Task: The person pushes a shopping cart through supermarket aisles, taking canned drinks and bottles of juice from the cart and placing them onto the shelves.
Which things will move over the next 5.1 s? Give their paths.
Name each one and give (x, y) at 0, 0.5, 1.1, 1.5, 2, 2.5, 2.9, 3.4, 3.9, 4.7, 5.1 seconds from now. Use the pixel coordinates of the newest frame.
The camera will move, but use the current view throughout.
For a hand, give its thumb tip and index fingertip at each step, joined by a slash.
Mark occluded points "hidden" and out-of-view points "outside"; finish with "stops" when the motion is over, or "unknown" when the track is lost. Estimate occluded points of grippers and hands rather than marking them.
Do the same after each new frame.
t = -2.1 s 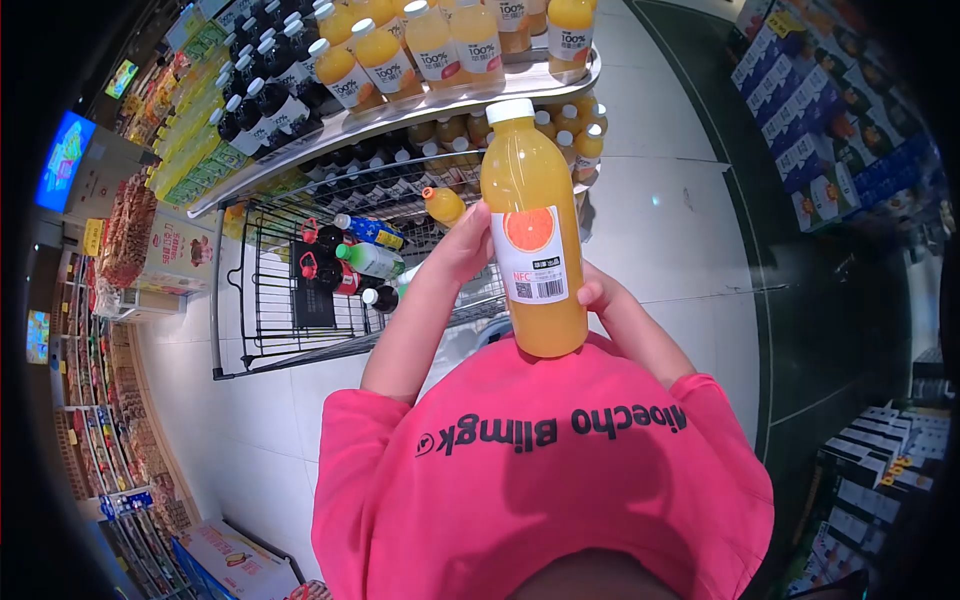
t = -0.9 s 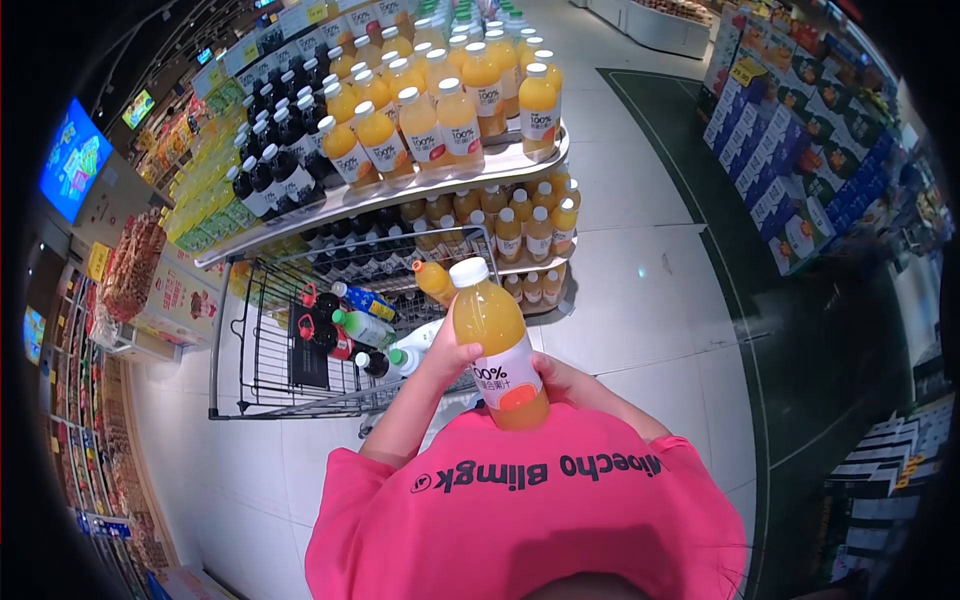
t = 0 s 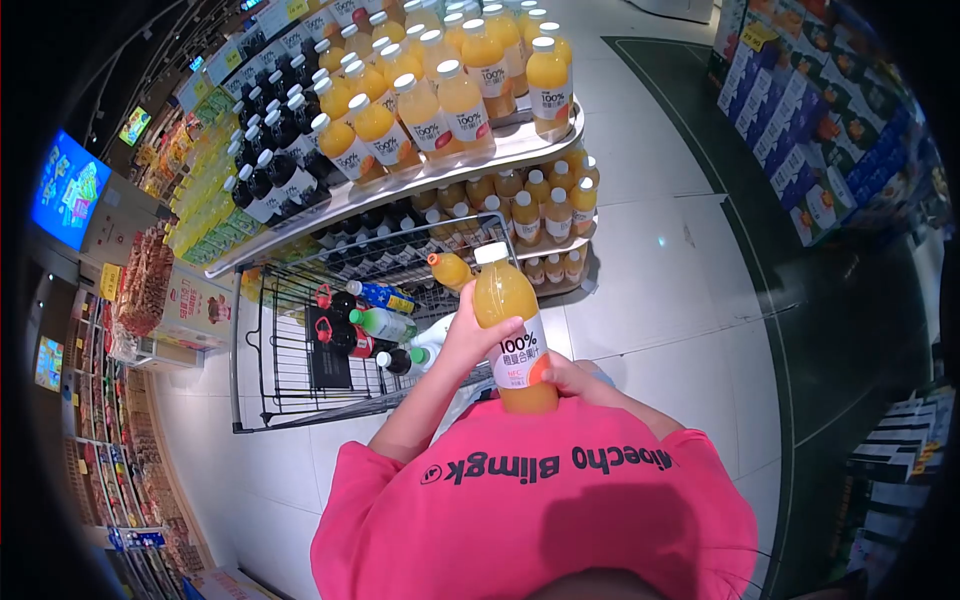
orange juice bottle with white cap: (513, 330) (623, 259) (646, 207) (524, 89) (510, 87) stops
wire shopping cart: (360, 333) (360, 333) (360, 333) (360, 333) (360, 333) (360, 333) (360, 333) (391, 325) (396, 325) (391, 333) (389, 330)
left hand: (518, 319)/(490, 277) (647, 242)/(610, 208) (685, 210)/(646, 155) (561, 91)/(512, 58) (533, 86)/(496, 61) (526, 93)/(484, 62) (526, 117)/(494, 89) (542, 318)/(514, 319) (535, 347)/(519, 336) (405, 379)/(398, 382) (408, 380)/(401, 381)
right hand: (543, 372)/(509, 349) (659, 298)/(612, 279) (662, 240)/(637, 192) (640, 210)/(634, 204) (690, 275)/(691, 281) (693, 293)/(695, 298) (701, 305)/(703, 310) (693, 343)/(696, 342) (612, 289)/(610, 288) (425, 362)/(406, 344) (426, 363)/(416, 352)

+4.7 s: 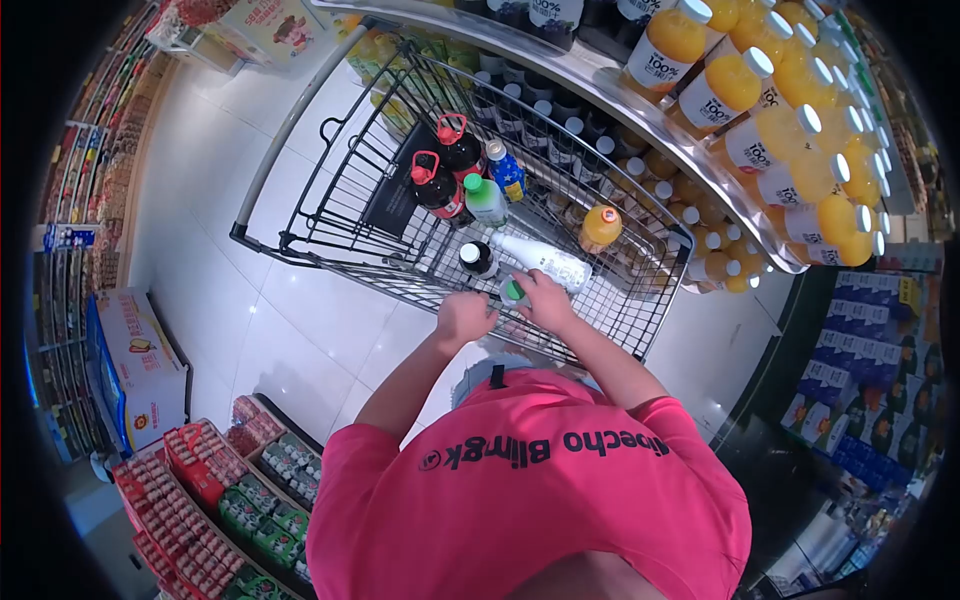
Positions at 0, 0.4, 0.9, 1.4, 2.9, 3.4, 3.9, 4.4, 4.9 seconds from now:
wire shopping cart: (487, 217) (490, 214) (491, 219) (500, 215) (517, 221) (527, 214) (522, 217) (507, 232) (499, 233)
dark juice bottle with white cap: (478, 259) (478, 259) (478, 259) (487, 263) (547, 120) (582, 9) (569, 18) outside outside
left hand: (494, 314)/(481, 307) (495, 317)/(484, 307) (494, 310)/(479, 300) (478, 267)/(482, 248) (630, 60)/(639, 42) outside outside (490, 163)/(505, 121) (366, 260)/(356, 269)
right hand: (522, 308)/(518, 276) (518, 304)/(517, 285) (523, 314)/(528, 279) (552, 328)/(558, 313) (537, 250)/(544, 240) (545, 332)/(553, 332) (546, 338)/(551, 335) (544, 341)/(552, 335) (540, 345)/(550, 342)

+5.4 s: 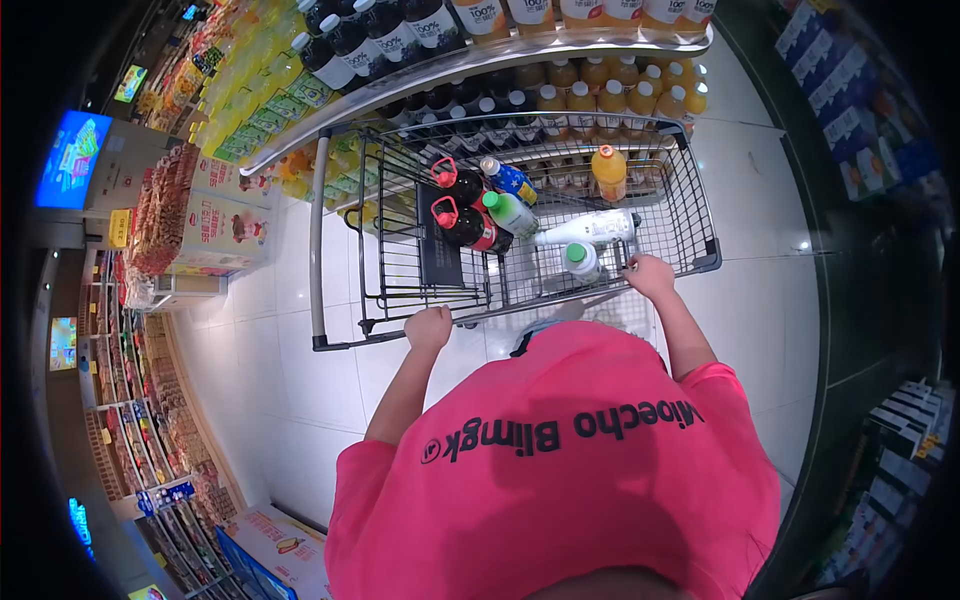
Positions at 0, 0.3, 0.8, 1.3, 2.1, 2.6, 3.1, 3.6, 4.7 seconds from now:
wire shopping cart: (522, 222) (505, 227) (487, 233) (490, 230) (488, 219) (552, 203) (591, 164) (639, 145) (686, 107)
left hand: (446, 305)/(440, 320) (427, 303)/(425, 296) (344, 278)/(344, 271) (349, 282)/(347, 275) (377, 277)/(359, 248) (431, 211)/(428, 194) (510, 185)/(495, 185) (572, 191)/(554, 193) (667, 186)/(646, 190)
right hand: (625, 274)/(632, 267) (603, 275)/(606, 265) (527, 295)/(528, 289) (532, 291)/(533, 288) (539, 264)/(553, 253) (445, 310)/(454, 292) (541, 276)/(547, 295) (631, 275)/(637, 292) (764, 216)/(768, 217)

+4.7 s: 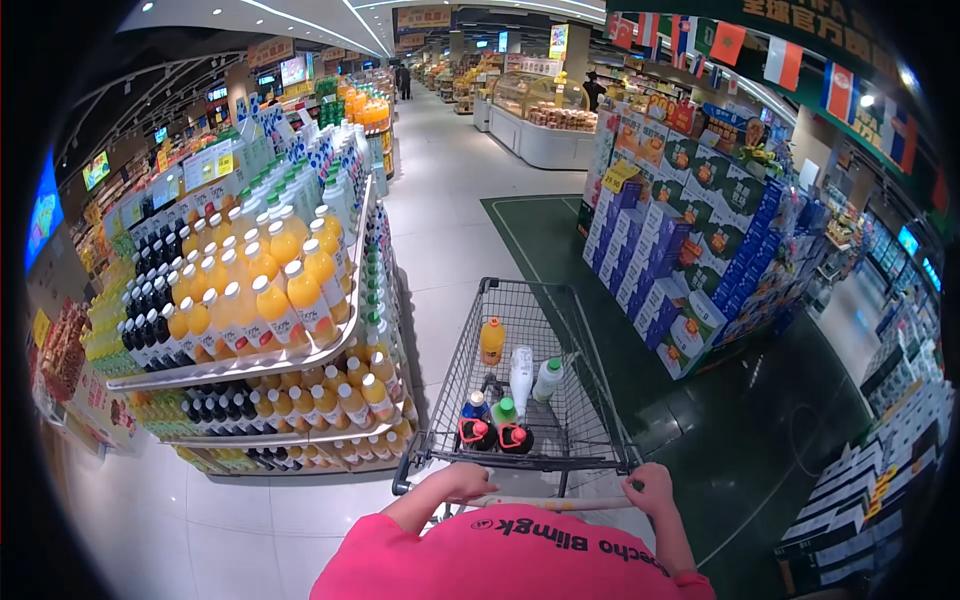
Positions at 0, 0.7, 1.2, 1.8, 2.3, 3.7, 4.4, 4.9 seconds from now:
wire shopping cart: (518, 387) (545, 339) (567, 321) (579, 306) (568, 296) (532, 251) (528, 231) (527, 225)
left hand: (500, 488)/(479, 491) (520, 432)/(504, 451) (528, 409)/(512, 421) (560, 389)/(547, 408) (562, 389)/(552, 398) (544, 309)/(544, 323) (527, 284)/(519, 296) (525, 282)/(517, 295)
right hand: (625, 485)/(631, 483) (637, 421)/(639, 421) (644, 392)/(646, 394) (657, 360)/(660, 362) (650, 347)/(652, 351) (616, 301)/(620, 307) (597, 274)/(600, 281) (594, 261)/(597, 266)

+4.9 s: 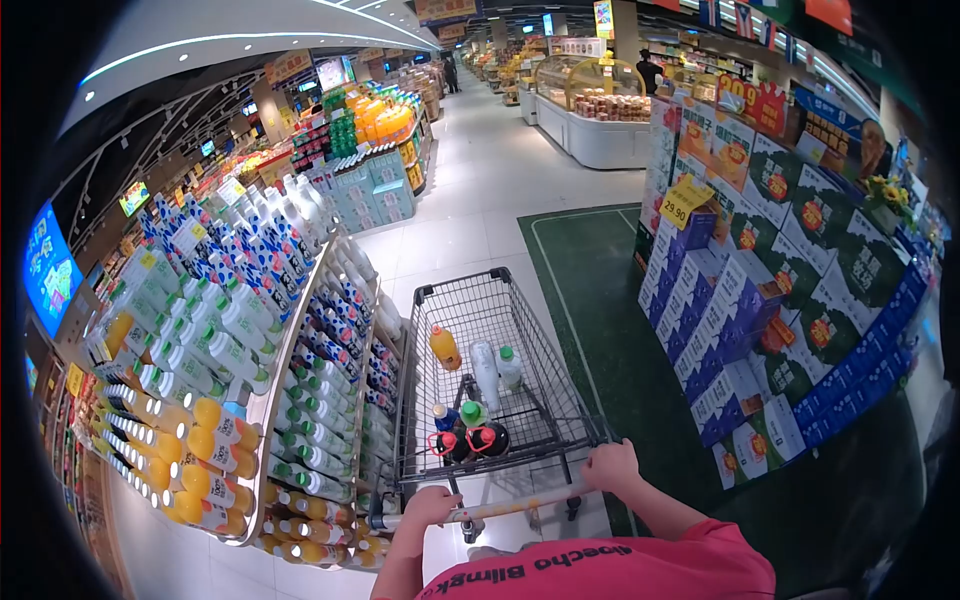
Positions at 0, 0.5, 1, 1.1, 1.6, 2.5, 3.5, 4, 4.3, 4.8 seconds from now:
wire shopping cart: (480, 385) (467, 379) (450, 365) (446, 362) (436, 336) (435, 323) (440, 329) (442, 323) (450, 326) (457, 339)
left hand: (460, 497)/(450, 507) (444, 473)/(433, 483) (425, 450)/(421, 456) (421, 442)/(417, 450) (411, 412)/(407, 418) (391, 379)/(389, 384) (388, 394)/(389, 395) (389, 394)/(387, 398) (386, 395)/(385, 390) (512, 376)/(502, 373)
right hand: (588, 464)/(597, 465) (571, 449)/(578, 450) (548, 429)/(556, 433) (544, 425)/(551, 429) (525, 388)/(530, 387) (453, 360)/(444, 358) (474, 363)/(478, 360) (500, 383)/(509, 364) (507, 382)/(503, 360) (617, 360)/(610, 355)

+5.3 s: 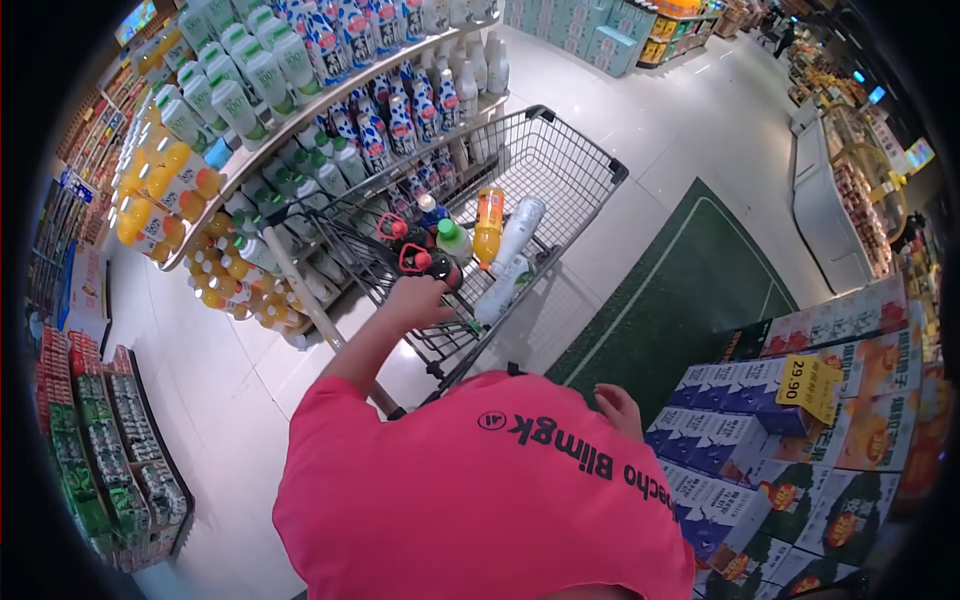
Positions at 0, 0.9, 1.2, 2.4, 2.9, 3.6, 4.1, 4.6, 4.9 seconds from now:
white coconut water bottle with green cap: (501, 292) (501, 292) (497, 291) (505, 248) (522, 340) (432, 534) (296, 511) (212, 431) (197, 364)
left hand: (450, 314)/(438, 297) (514, 297)/(486, 297) (517, 292)/(497, 291) (525, 276)/(471, 259) (597, 373)/(523, 355) (490, 563)/(454, 526) (330, 547)/(317, 513) (219, 470)/(232, 439) (198, 406)/(216, 378)
right hand: (598, 399)/(597, 389) (536, 245)/(527, 241) (498, 309)/(478, 300) (529, 260)/(483, 232) (604, 360)/(488, 324) (474, 553)/(414, 530) (311, 536)/(279, 498) (214, 457)/(210, 413) (189, 394)/(195, 350)

